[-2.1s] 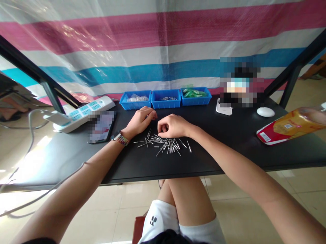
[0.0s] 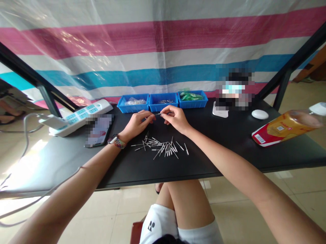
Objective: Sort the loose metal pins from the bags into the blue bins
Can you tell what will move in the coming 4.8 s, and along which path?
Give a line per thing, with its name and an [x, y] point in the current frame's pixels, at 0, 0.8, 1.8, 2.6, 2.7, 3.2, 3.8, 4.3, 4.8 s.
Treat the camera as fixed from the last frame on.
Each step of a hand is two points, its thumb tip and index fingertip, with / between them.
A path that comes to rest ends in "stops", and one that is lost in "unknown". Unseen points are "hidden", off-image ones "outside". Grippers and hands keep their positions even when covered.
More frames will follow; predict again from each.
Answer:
thin metal pin: hidden hidden [172, 140] [163, 118] [161, 118] [158, 118] stops
right hand: [160, 115]/[162, 114] [159, 115]/[161, 117] [174, 141]/[171, 140] [163, 119]/[161, 117] [161, 117]/[161, 116] [159, 118]/[157, 116] [159, 118]/[162, 116] [158, 116]/[162, 117] [160, 116]/[164, 115]

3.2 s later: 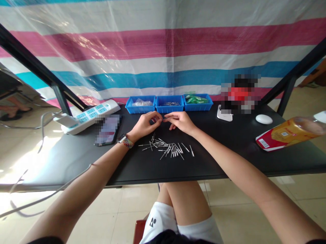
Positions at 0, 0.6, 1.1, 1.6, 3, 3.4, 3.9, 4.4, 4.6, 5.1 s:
thin metal pin: hidden hidden hidden hidden [167, 136] [165, 123] [165, 118] [165, 118] [165, 118] [173, 104]
right hand: [166, 120]/[164, 118] [166, 119]/[169, 118] [165, 117]/[168, 119] [167, 117]/[170, 117] [170, 133]/[168, 134] [166, 124]/[164, 124] [164, 120]/[168, 120] [166, 118]/[168, 119] [167, 119]/[169, 118] [176, 105]/[176, 105]

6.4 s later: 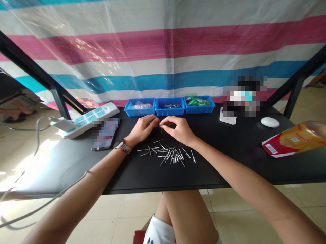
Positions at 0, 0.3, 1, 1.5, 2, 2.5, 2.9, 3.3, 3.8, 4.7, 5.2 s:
thin metal pin: [161, 130] [163, 121] [162, 119] [172, 111] hidden hidden hidden hidden hidden hidden hidden
thin metal pin: [159, 140] [159, 140] [159, 140] [159, 140] [159, 140] [161, 133] [162, 129] [163, 123] [163, 125] [164, 119] [164, 120]
right hand: [162, 126]/[160, 128] [164, 119]/[166, 122] [164, 118]/[166, 122] [170, 114]/[171, 115] [159, 136]/[154, 139] [165, 135]/[159, 138] [170, 125]/[164, 127] [168, 124]/[163, 124] [164, 125]/[167, 123] [165, 120]/[167, 120] [165, 121]/[168, 122]

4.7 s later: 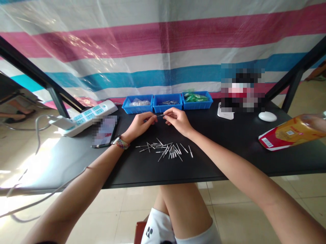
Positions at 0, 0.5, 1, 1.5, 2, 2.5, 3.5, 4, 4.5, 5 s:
thin metal pin: [160, 115] [161, 116] [166, 112] hidden hidden hidden hidden hidden hidden hidden
thin metal pin: [159, 141] [159, 141] [159, 141] [158, 138] [160, 124] [160, 119] [166, 103] hidden hidden hidden
thin metal pin: hidden hidden hidden hidden hidden hidden hidden hidden [164, 144] [163, 129]
left hand: [158, 117]/[156, 124] [157, 117]/[156, 124] [155, 115]/[155, 121] [156, 117]/[156, 123] [160, 124]/[158, 126] [158, 117]/[155, 123] stops
right hand: [162, 116]/[164, 116] [163, 118]/[165, 118] [163, 114]/[164, 114] [161, 138]/[163, 138] [157, 122]/[162, 125] [160, 117]/[164, 121] [172, 105]/[169, 104] [165, 139]/[168, 138] [168, 144]/[168, 144] [166, 130]/[159, 130]

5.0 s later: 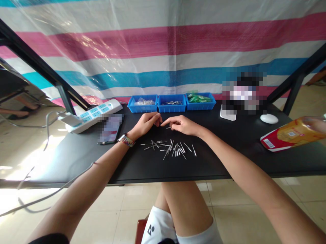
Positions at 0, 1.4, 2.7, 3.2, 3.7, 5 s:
thin metal pin: [168, 128] [165, 116] [165, 116] [166, 115] [167, 116] hidden
right hand: [171, 129]/[164, 128] [166, 118]/[167, 116] [168, 115]/[170, 116] [168, 114]/[171, 115] [170, 116]/[173, 116] [176, 136]/[174, 139]

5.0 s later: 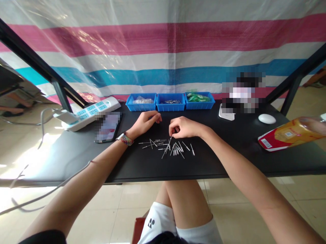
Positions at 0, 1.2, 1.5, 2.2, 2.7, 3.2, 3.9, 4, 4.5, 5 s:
thin metal pin: [170, 140] [169, 122] [167, 116] stops
right hand: [175, 135]/[172, 137] [175, 123]/[176, 123] [172, 117]/[173, 119] [167, 119]/[170, 117] [167, 117]/[170, 116] [167, 116]/[172, 118] [167, 115]/[172, 118] [167, 116]/[171, 117] [167, 116]/[172, 118] [167, 120]/[172, 118]

